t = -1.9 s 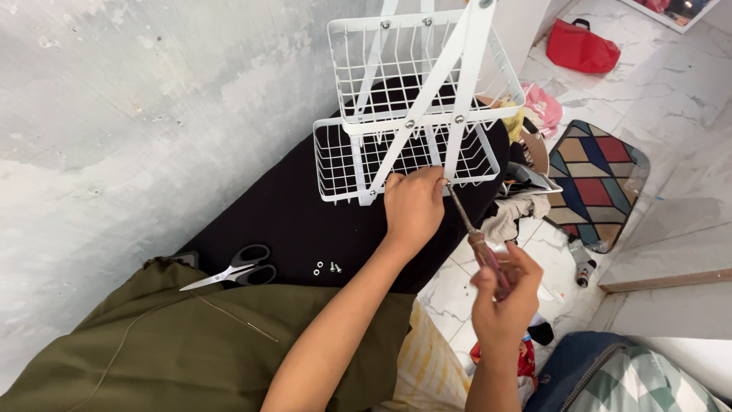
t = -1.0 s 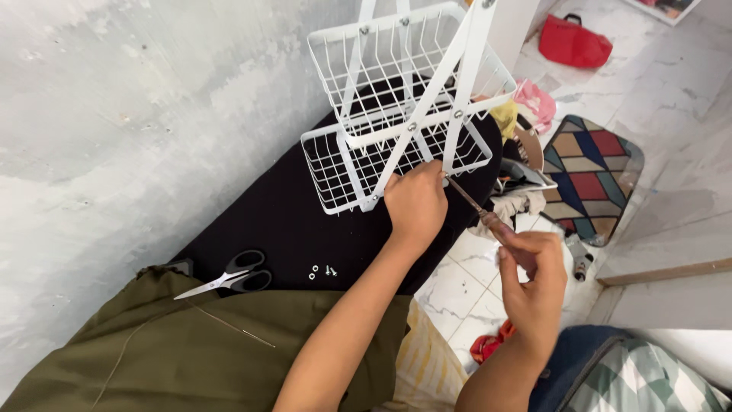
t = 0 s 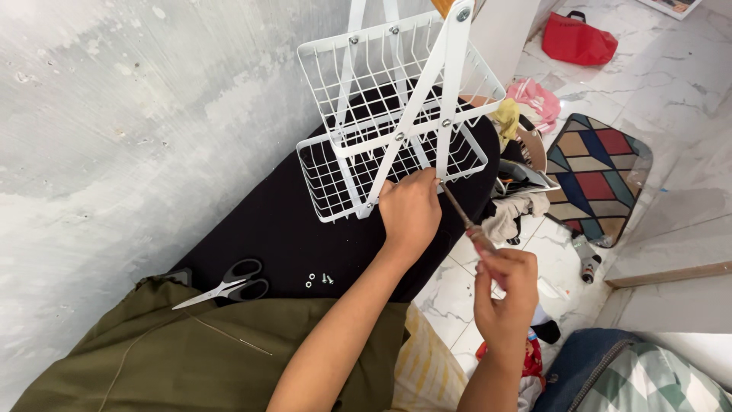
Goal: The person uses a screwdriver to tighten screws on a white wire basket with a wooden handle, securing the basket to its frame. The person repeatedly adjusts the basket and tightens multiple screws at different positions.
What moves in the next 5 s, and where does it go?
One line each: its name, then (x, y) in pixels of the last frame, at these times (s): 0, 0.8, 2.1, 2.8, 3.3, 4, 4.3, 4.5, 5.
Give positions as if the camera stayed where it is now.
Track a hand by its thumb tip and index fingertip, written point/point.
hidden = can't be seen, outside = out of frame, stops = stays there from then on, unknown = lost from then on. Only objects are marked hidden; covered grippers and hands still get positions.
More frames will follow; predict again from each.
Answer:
right hand: (483, 266)/(488, 259) (507, 252)/(506, 243) (492, 256)/(499, 251) (507, 255)/(512, 246) (499, 257)/(508, 246) (489, 259)/(495, 248) (504, 252)/(504, 246) (487, 256)/(490, 250) (494, 256)/(499, 248)

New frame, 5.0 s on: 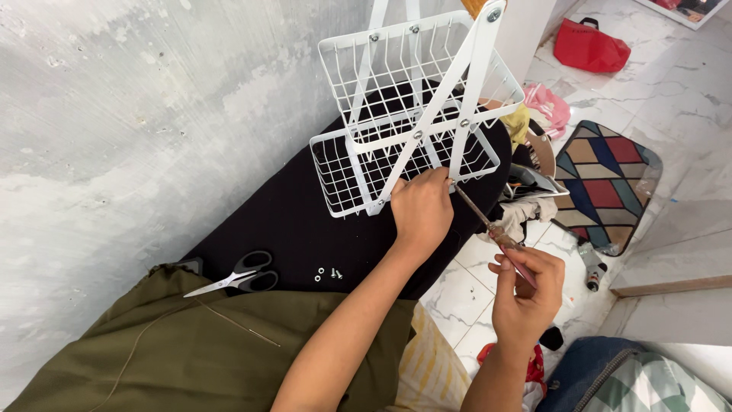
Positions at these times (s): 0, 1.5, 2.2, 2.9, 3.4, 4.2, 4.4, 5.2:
pink-handled screwdriver: (495, 232) (478, 240) (483, 235) (483, 234) (483, 234) (490, 232) (489, 233) (504, 243)
right hand: (505, 258)/(511, 251) (487, 254)/(501, 256) (509, 258)/(512, 260) (487, 263)/(500, 257) (484, 261)/(497, 256) (503, 254)/(514, 251) (490, 263)/(505, 252) (509, 264)/(527, 260)

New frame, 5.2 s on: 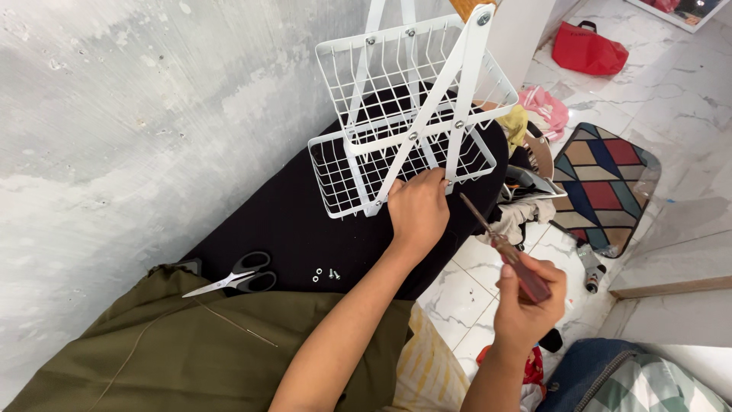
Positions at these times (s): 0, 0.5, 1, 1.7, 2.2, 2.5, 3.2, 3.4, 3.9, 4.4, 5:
pink-handled screwdriver: (501, 244) (504, 253) (466, 193) (456, 192) (456, 194) (454, 196) (474, 224) (487, 239) (407, 281) (378, 270) (485, 271)
left hand: (445, 181)/(443, 180) (444, 182)/(445, 178) (444, 182)/(445, 179) (438, 193)/(445, 180) (442, 188)/(446, 180) (446, 190)/(447, 185) (437, 184)/(440, 182) (431, 189)/(437, 184) (361, 244)/(374, 230) (302, 265)/(304, 263) (346, 220)/(346, 193)
right hand: (506, 264)/(523, 260) (515, 258)/(525, 253) (449, 186)/(461, 183) (450, 190)/(461, 184) (445, 192)/(455, 184) (446, 191)/(454, 185) (466, 216)/(475, 212) (471, 229)/(482, 228) (397, 283)/(397, 271) (367, 270)/(363, 255) (504, 294)/(504, 266)

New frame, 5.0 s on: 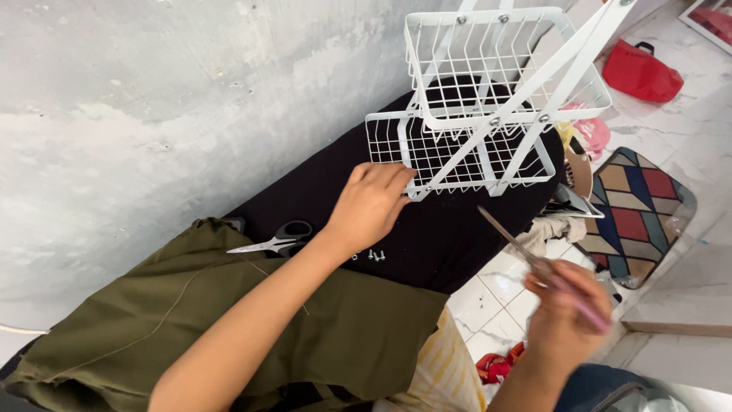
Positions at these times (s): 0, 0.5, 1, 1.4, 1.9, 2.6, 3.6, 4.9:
white two-tier wire basket with wooden handle: (485, 106) (487, 112) (495, 115) (490, 118) (487, 118) (485, 117) (483, 121) (484, 123)
pink-handled screwdriver: (542, 270) (471, 255) (471, 264) (477, 264) (473, 263) (490, 263) (492, 262) (489, 270)
left hand: (407, 199)/(413, 172) (423, 194)/(430, 191) (432, 202)/(439, 198) (432, 203)/(438, 200) (429, 202)/(436, 198) (432, 219)/(446, 203) (429, 215)/(442, 204) (427, 226)/(440, 195)
right hand: (562, 294)/(562, 268) (474, 273)/(483, 256) (471, 285)/(489, 271) (496, 295)/(490, 272) (481, 289)/(500, 270) (520, 288)/(529, 287) (521, 293)/(528, 274) (504, 301)/(516, 294)

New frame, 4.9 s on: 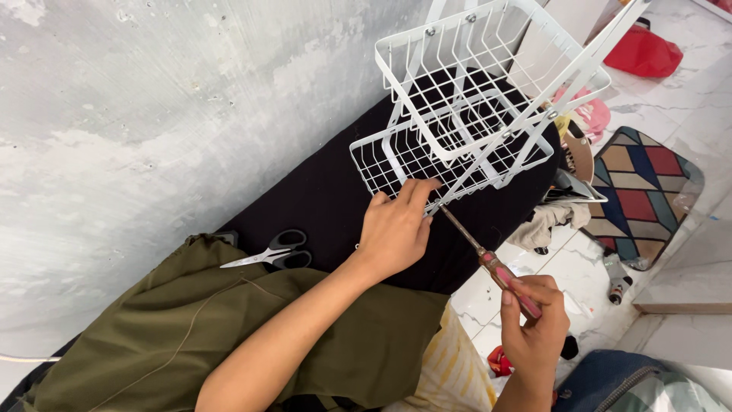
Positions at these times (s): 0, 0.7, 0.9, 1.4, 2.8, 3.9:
right hand: (506, 291)/(518, 283) (504, 290)/(515, 283) (508, 291)/(533, 278) (508, 292)/(519, 283) (512, 282)/(523, 274) (500, 285)/(508, 276)

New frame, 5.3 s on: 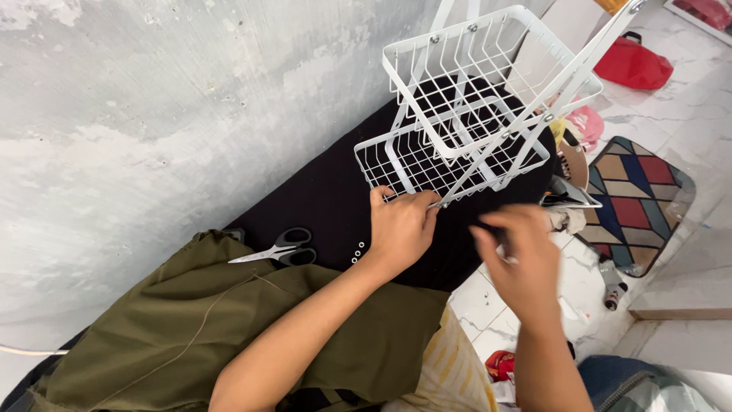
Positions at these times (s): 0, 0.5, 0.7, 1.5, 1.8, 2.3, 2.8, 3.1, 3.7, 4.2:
pink-handled screwdriver: (504, 248) (457, 217) (455, 219) (460, 254) (503, 277) (520, 283) (520, 289) (517, 295) stops
left hand: (433, 209)/(436, 206) (431, 206)/(436, 206) (433, 206)/(436, 207) (398, 195)/(402, 190) (423, 203)/(433, 203) (423, 203)/(435, 202) (419, 207)/(426, 205) (420, 208)/(424, 204) (420, 202)/(433, 200) (412, 187)/(440, 185)
right hand: (480, 233)/(492, 224) (441, 207)/(451, 209) (442, 208)/(450, 207) (437, 245)/(442, 230) (479, 263)/(485, 250) (496, 267)/(499, 256) (497, 273)/(499, 262) (493, 279)/(494, 268) (488, 282)/(487, 272) (489, 284)/(488, 273)

